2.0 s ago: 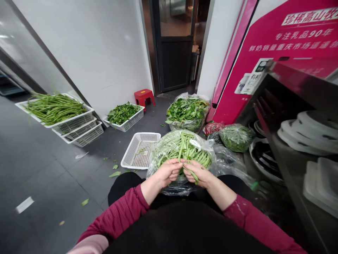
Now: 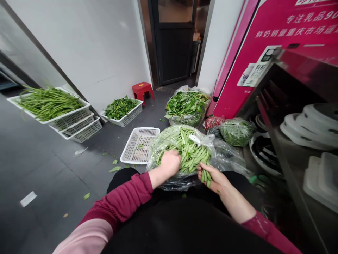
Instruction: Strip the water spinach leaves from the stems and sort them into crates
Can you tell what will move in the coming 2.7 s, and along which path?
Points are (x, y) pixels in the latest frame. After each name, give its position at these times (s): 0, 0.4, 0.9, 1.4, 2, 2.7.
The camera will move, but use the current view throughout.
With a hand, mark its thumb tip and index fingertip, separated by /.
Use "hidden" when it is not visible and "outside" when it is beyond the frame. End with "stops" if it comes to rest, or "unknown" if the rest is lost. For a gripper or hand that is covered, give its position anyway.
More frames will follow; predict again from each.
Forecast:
bunch of snapped green stem pieces: (206, 177) (203, 177) (187, 173) (189, 168) (199, 176) (198, 179)
long green stem: hidden hidden (180, 153) (181, 142) (186, 150) (183, 151)
left hand: (177, 161)/(178, 161) (178, 158)/(177, 160) (179, 168)/(178, 176) (179, 165)/(181, 160) (179, 139)/(177, 142) (181, 147)/(178, 149)
right hand: (198, 163)/(199, 165) (194, 163)/(194, 164) (177, 160)/(183, 164) (182, 161)/(184, 163) (190, 158)/(191, 166) (186, 164)/(190, 171)

